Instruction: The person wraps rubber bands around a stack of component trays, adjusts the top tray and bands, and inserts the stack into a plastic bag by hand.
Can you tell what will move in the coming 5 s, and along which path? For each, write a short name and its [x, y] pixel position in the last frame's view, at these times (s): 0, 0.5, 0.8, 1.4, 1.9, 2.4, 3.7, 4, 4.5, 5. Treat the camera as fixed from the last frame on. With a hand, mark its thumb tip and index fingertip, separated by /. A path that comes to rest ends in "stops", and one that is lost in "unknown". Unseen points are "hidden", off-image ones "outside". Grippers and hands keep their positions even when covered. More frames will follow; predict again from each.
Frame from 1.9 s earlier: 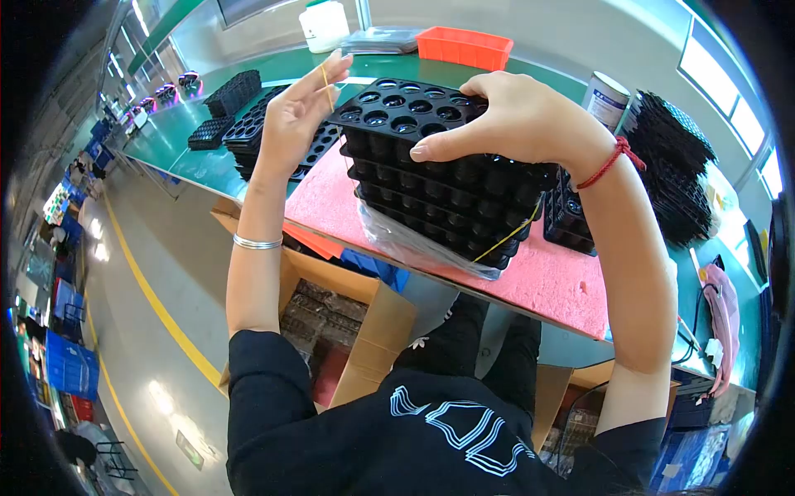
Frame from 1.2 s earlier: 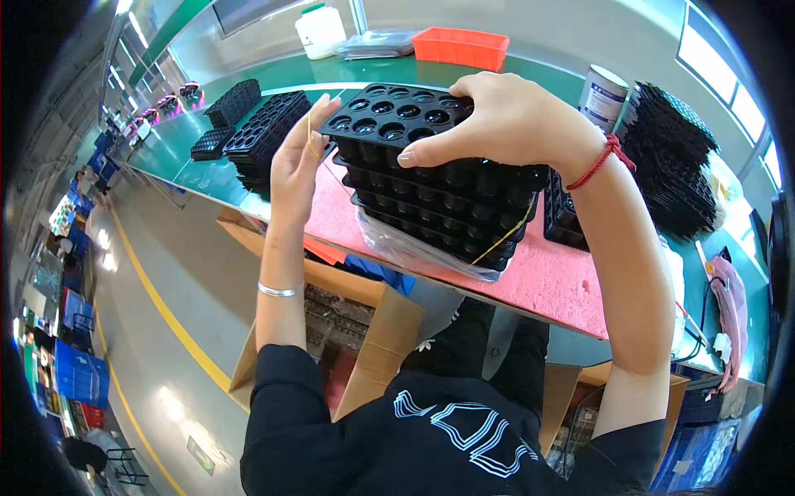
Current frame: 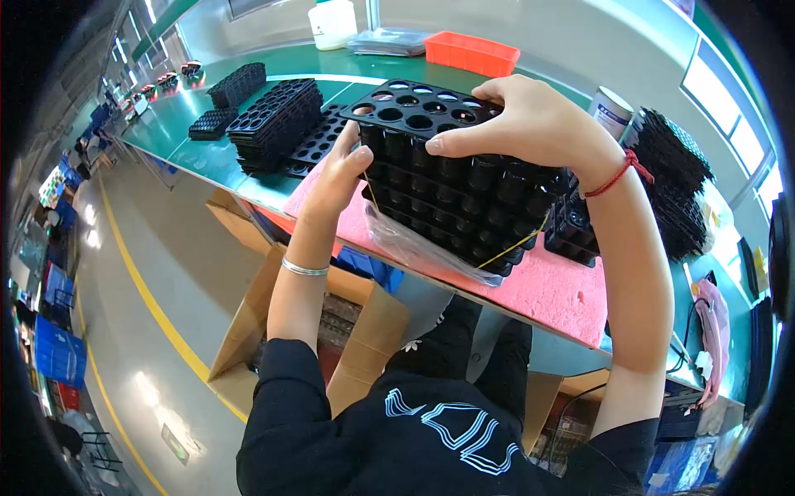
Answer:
black perforated tray: [452, 118] [473, 68] [476, 77] [480, 85] [480, 86] [480, 87] [483, 76] [486, 73] [502, 72] [502, 70]
left hand: [365, 144]/[373, 105] [338, 108]/[355, 82] [345, 82]/[367, 106] [351, 76]/[369, 106] [384, 102]/[380, 110] [389, 106]/[381, 89] [389, 115]/[370, 96] [391, 116]/[371, 103] [394, 99]/[367, 97] [417, 118]/[375, 108]
right hand: [446, 148]/[487, 124] [467, 97]/[496, 93] [470, 109]/[504, 107] [479, 117]/[512, 115] [478, 119]/[509, 115] [477, 123]/[510, 118] [478, 114]/[513, 114] [477, 109]/[515, 109] [492, 109]/[532, 111] [494, 111]/[522, 107]

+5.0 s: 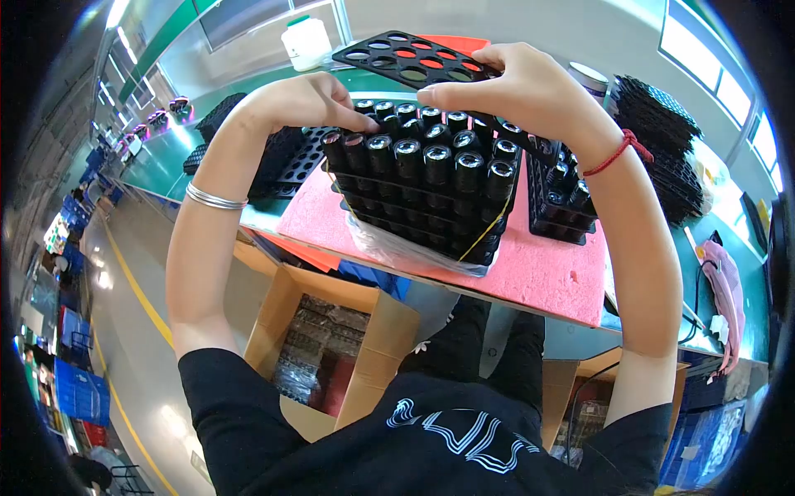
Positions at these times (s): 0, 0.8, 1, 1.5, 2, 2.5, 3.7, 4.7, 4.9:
black perforated tray: [440, 66] [447, 29] [368, 122] [159, 183] [317, 56] [359, 85] [362, 91] [366, 90] [368, 90]
left hand: [373, 127]/[337, 125] [399, 100]/[353, 44] [456, 246]/[323, 39] [75, 286]/[77, 151] [350, 65]/[305, 43] [378, 98]/[337, 65] [382, 100]/[350, 78] stops
right hand: [434, 107]/[470, 97] [438, 86]/[454, 57] [384, 238]/[423, 48] [462, 216]/[451, 102] [532, 145]/[511, 116] [489, 134]/[467, 110] [491, 144]/[478, 124] [450, 134]/[441, 117] [457, 136]/[450, 118]

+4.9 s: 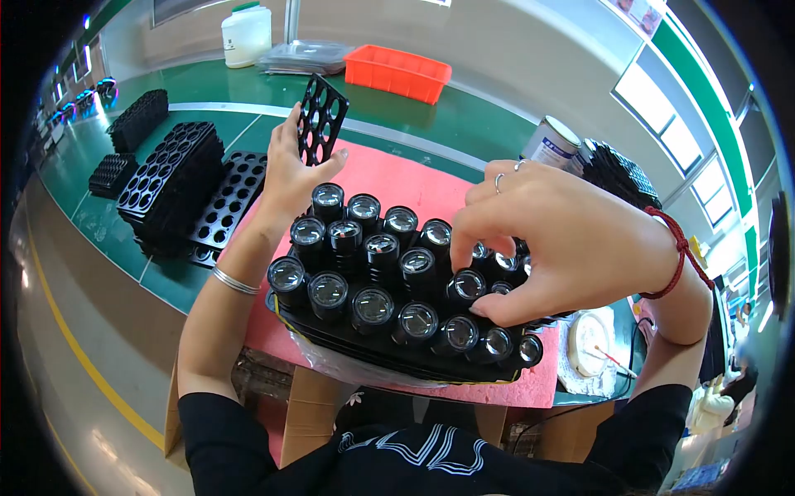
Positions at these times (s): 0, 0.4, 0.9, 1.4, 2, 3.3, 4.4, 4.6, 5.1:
black perforated tray: [319, 129] [319, 128] [320, 131] [320, 132] [321, 132] [321, 133] [319, 134] [301, 127] [106, 205]
left hand: [342, 155]/[294, 107] [344, 155]/[295, 107] [343, 155]/[296, 108] [343, 154]/[295, 108] [344, 156]/[297, 109] [345, 157]/[295, 108] [342, 156]/[293, 106] [329, 142]/[281, 98] unknown
right hand: [487, 297]/[476, 261] [488, 295]/[479, 261] [481, 289]/[470, 245] [439, 273]/[431, 234] [445, 279]/[436, 240] [387, 251]/[389, 216] [358, 255]/[360, 218] [384, 242]/[395, 203] [560, 372]/[660, 251]

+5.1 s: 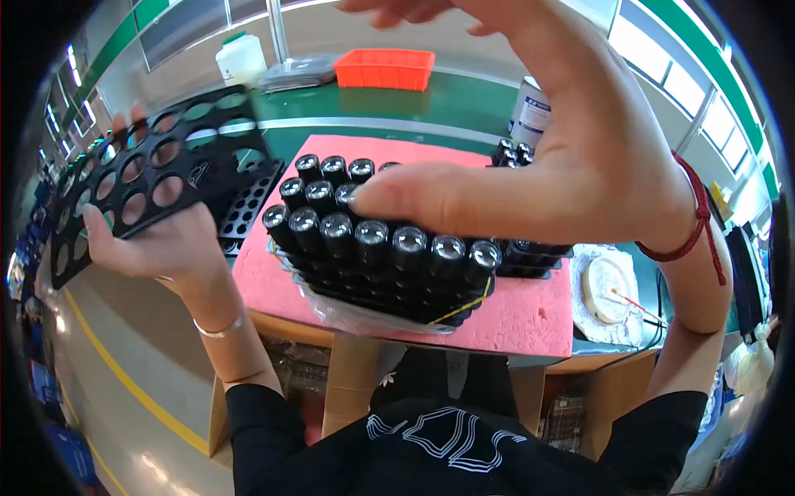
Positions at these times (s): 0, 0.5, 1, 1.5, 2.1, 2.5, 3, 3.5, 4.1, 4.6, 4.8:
black perforated tray: [149, 174] [333, 352] [402, 228] [383, 217] [405, 215] [425, 210] stops
yellow rubber band: [462, 309] [462, 309] [462, 309] [462, 309] [462, 309] [462, 309] [482, 282] [490, 279] [522, 264] [514, 187] [520, 192]
left hand: [87, 199]/[125, 119] [117, 332]/[232, 75] [111, 149]/[126, 105] [292, 139]/[290, 103] [383, 188]/[383, 154] [397, 191]/[378, 143] [410, 263]/[407, 155] [409, 261]/[399, 155] [413, 263]/[395, 154] stops
right hand: [429, 204]/[412, 62] [401, 350]/[393, 63] [422, 272]/[411, 114] [401, 264]/[403, 139] [401, 266]/[410, 154] [502, 271]/[504, 241] [489, 323]/[476, 312] [492, 314]/[490, 309] [548, 231]/[556, 242] [522, 141]/[539, 141] [526, 141]/[550, 146]

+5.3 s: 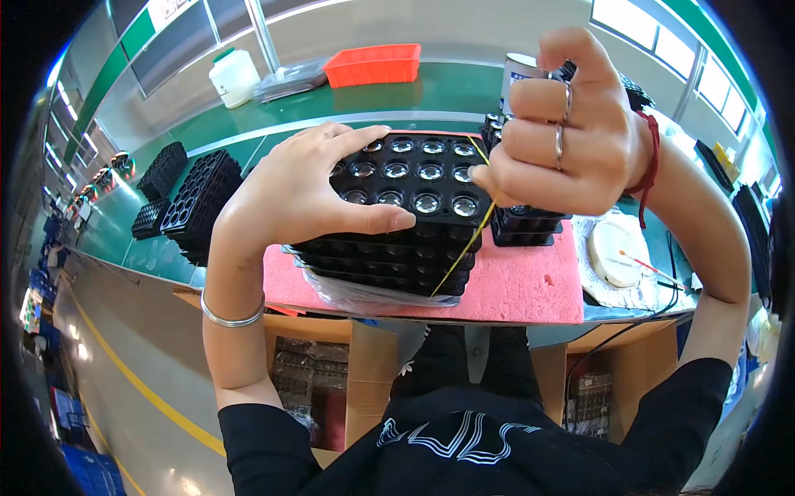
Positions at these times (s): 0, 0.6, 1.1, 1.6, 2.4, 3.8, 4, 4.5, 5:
yellow rubber band: hidden hidden hidden hidden [260, 248] [271, 152] [293, 158] [294, 170] [294, 170]
yellow rubber band: [488, 211] [415, 174] [418, 191] stops
left hand: [398, 223]/[374, 133] [403, 221]/[380, 133] [391, 218]/[376, 128] [235, 188]/[225, 179] [246, 263]/[250, 283] [285, 134]/[301, 119] [313, 127]/[329, 116] [143, 177]/[169, 182] [382, 306]/[382, 301]
right hand: [483, 153]/[521, 152] [442, 111]/[447, 58] [424, 236]/[434, 125] [419, 241]/[459, 167] [338, 241]/[394, 175] [332, 227]/[402, 166] [333, 226]/[393, 157] [338, 230]/[409, 166] [552, 232]/[547, 227]

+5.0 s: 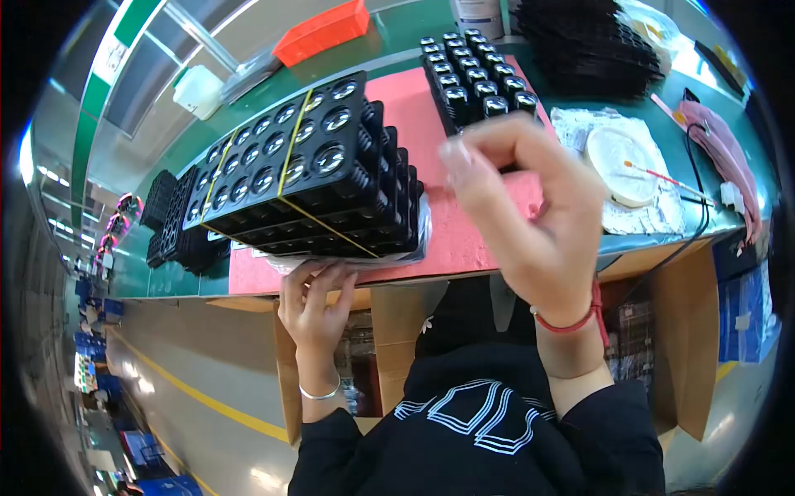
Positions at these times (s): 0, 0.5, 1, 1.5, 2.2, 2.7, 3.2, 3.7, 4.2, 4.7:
black perforated tray: [258, 151] [258, 151] [258, 151] [258, 151] [246, 178] [246, 177] [249, 172] stops
clear plastic bag: [348, 263] [364, 266] [360, 269] [342, 279] [340, 289] [339, 288] [336, 283] [330, 282] [338, 286] [349, 288]
stack of black component trays: [317, 192] [317, 192] [317, 192] [317, 192] [306, 213] [307, 212] [309, 209] [301, 215] stops
left hand: [345, 277]/[338, 274] [354, 272]/[348, 275] [418, 270]/[409, 276] [414, 263]/[383, 287] [404, 280]/[376, 305] [398, 283]/[376, 307] [399, 279]/[380, 302] [389, 279]/[379, 276] [392, 289]/[389, 291] [329, 285]/[312, 279]
right hand: [451, 159]/[453, 153] [446, 246]/[444, 227] [444, 232]/[434, 220] [422, 258]/[424, 254] [416, 268]/[413, 259] [424, 263]/[420, 249] [436, 223]/[432, 222] [424, 241]/[415, 237] [427, 263]/[417, 259] [421, 275]/[407, 272]

